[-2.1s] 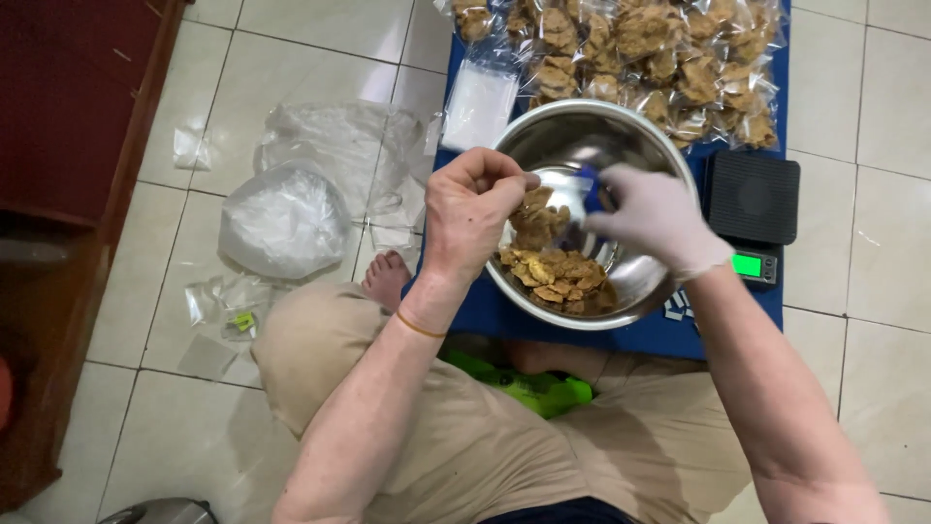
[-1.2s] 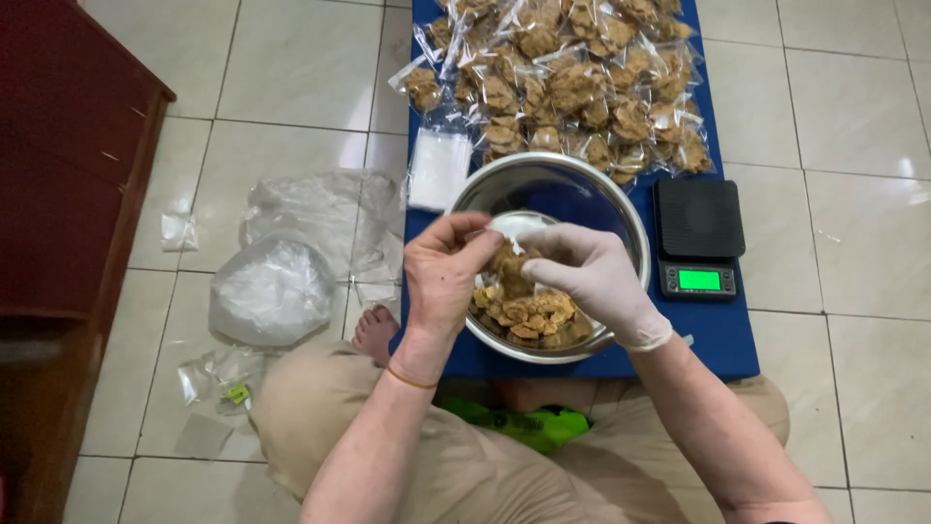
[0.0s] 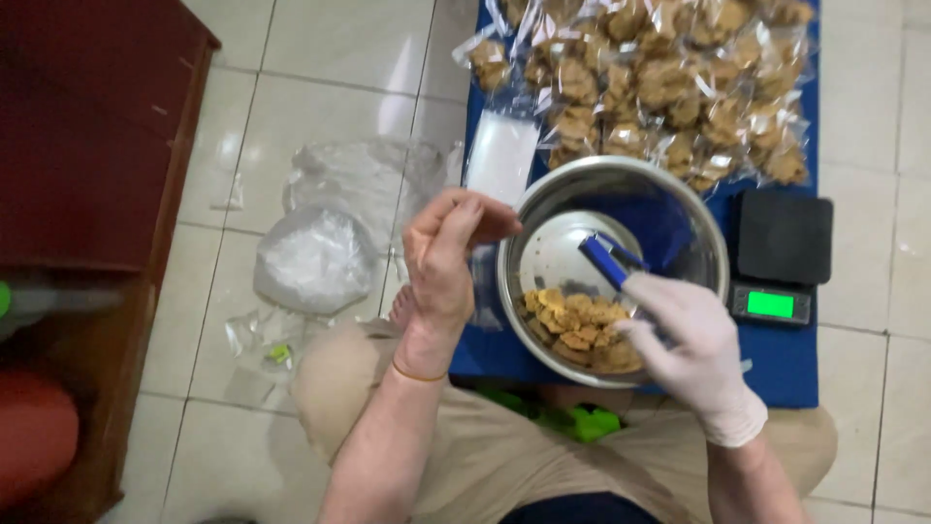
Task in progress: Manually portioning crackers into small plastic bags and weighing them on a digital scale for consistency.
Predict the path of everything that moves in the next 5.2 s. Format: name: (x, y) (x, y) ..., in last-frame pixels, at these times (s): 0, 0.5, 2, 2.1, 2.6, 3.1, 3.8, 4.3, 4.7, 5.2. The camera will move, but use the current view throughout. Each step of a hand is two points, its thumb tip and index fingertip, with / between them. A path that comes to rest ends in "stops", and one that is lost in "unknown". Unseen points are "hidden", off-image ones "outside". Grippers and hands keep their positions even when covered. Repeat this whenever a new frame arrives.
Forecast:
small clear plastic bag: (484, 288) (488, 277) (586, 270) (594, 290) (584, 312) (603, 293) (607, 294) (607, 308) (598, 303) (583, 285)
left hand: (469, 204)/(502, 213) (485, 241)/(465, 232) (565, 284)/(560, 251) (560, 288)/(566, 278) (571, 289)/(561, 298) (608, 284)/(570, 315) (595, 297)/(572, 317) (618, 304)/(608, 324) (593, 303)/(580, 317) (568, 274)/(569, 305)
right hand: (618, 319)/(623, 285) (585, 367)/(584, 335) (632, 305)/(617, 277) (647, 318)/(629, 290) (664, 273)/(678, 223) (615, 315)/(609, 260) (633, 307)/(625, 260) (617, 318)/(600, 279) (617, 311)/(599, 278) (605, 323)/(621, 319)

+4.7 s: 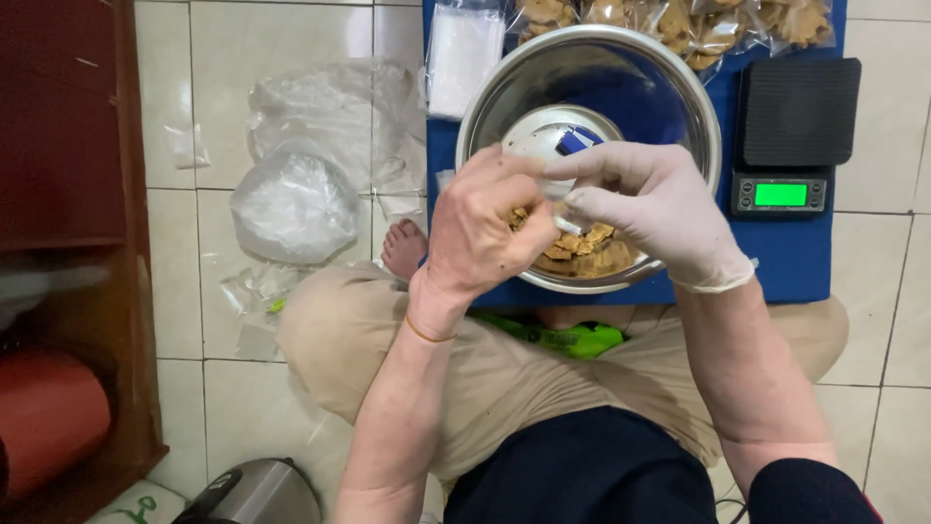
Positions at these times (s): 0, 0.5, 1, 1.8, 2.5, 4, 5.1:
small clear plastic bag: (556, 201) (526, 182) (530, 203) (543, 182) (560, 188) (569, 170) (448, 150)
handful of golden crackers: hidden (568, 237) (591, 188) (566, 150) (568, 160) (576, 157) (444, 143)
left hand: (546, 202)/(534, 220) (506, 171)/(510, 206) (512, 168)/(514, 198) (528, 180)/(527, 190) (550, 185)/(544, 204) (568, 179)/(557, 170) (452, 155)/(456, 109)
right hand: (577, 207)/(553, 172) (583, 225)/(602, 217) (572, 217)/(572, 193) (568, 151)/(561, 104) (567, 167)/(553, 143) (585, 176)/(572, 122) (521, 231)/(544, 207)

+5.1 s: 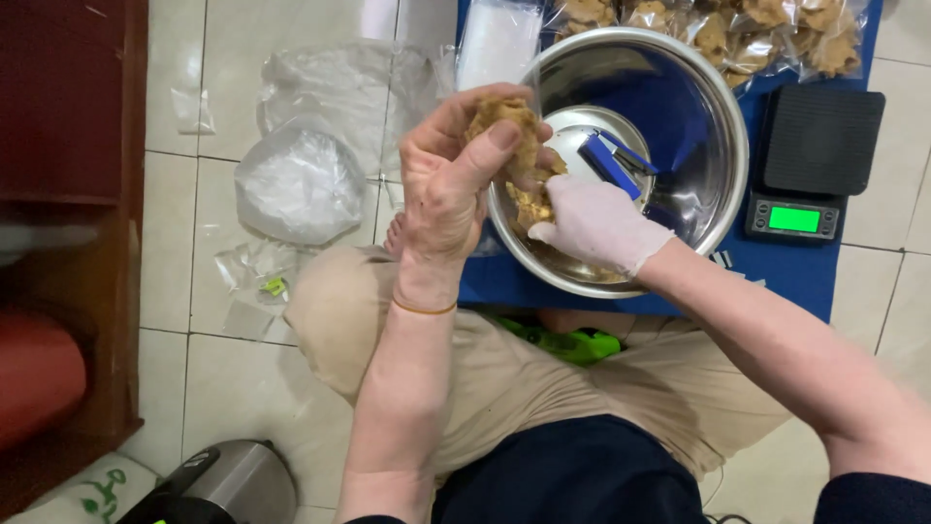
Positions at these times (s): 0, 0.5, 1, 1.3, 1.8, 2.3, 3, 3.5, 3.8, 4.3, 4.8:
small clear plastic bag: (505, 131) (516, 143) (520, 145) (521, 144) (560, 162) (576, 171) (566, 180) (527, 130) (526, 125) (547, 139) (575, 163)
handful of golden crackers: (503, 122) (514, 137) (516, 141) (517, 139) (553, 164) (566, 179) (551, 184) (510, 148) (509, 143) (533, 154) (561, 172)
handful of golden crackers: (529, 208) (527, 219) (519, 214) (521, 222) (689, 115) (623, 159) (582, 177) (538, 112) (535, 109) (554, 127) (586, 161)
left hand: (510, 135)/(516, 92) (545, 151)/(536, 90) (544, 147)/(538, 98) (550, 149)/(541, 98) (574, 188)/(575, 133) (596, 202)/(601, 155) (578, 172)/(579, 133) (560, 140)/(549, 108) (559, 139)/(544, 111) (586, 174)/(569, 118) (585, 203)/(601, 155)
right hand: (538, 231)/(562, 209) (542, 251)/(540, 241) (525, 238)/(546, 244) (540, 230)/(519, 227) (692, 128)/(706, 78) (649, 166)/(635, 137) (655, 170)/(631, 135) (591, 225)/(579, 184) (567, 248)/(535, 216) (567, 232)/(572, 221) (656, 131)/(636, 119)

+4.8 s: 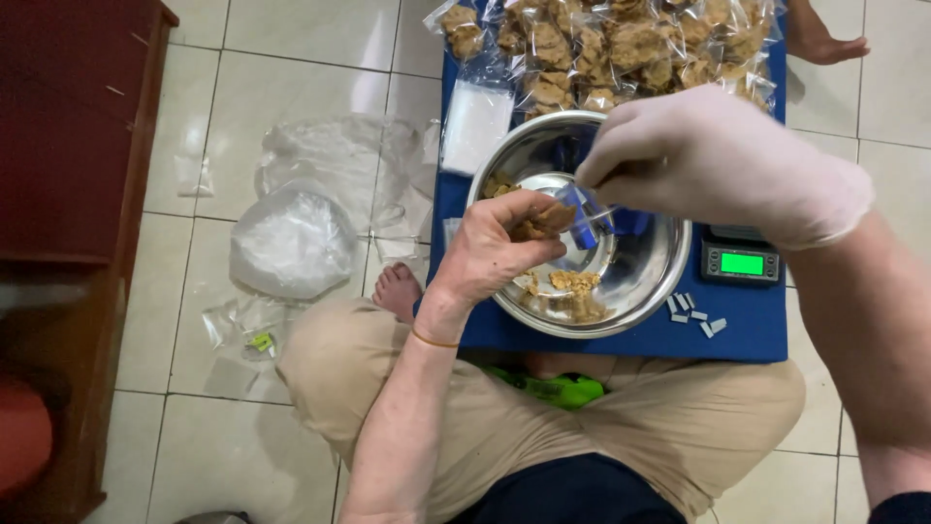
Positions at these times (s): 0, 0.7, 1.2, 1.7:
small clear plastic bag: (547, 218) (547, 219) (547, 220) (502, 179)
handful of golden crackers: (535, 226) (537, 227) (538, 225) (496, 188)
handful of golden crackers: (556, 217) (554, 218) (554, 219) (506, 166)
left hand: (557, 252)/(568, 212) (568, 256)/(576, 213) (562, 250)/(571, 209) (519, 196)/(505, 165)
right hand: (608, 193)/(592, 184) (583, 221)/(581, 205) (591, 222)/(568, 194) (593, 288)/(556, 265)

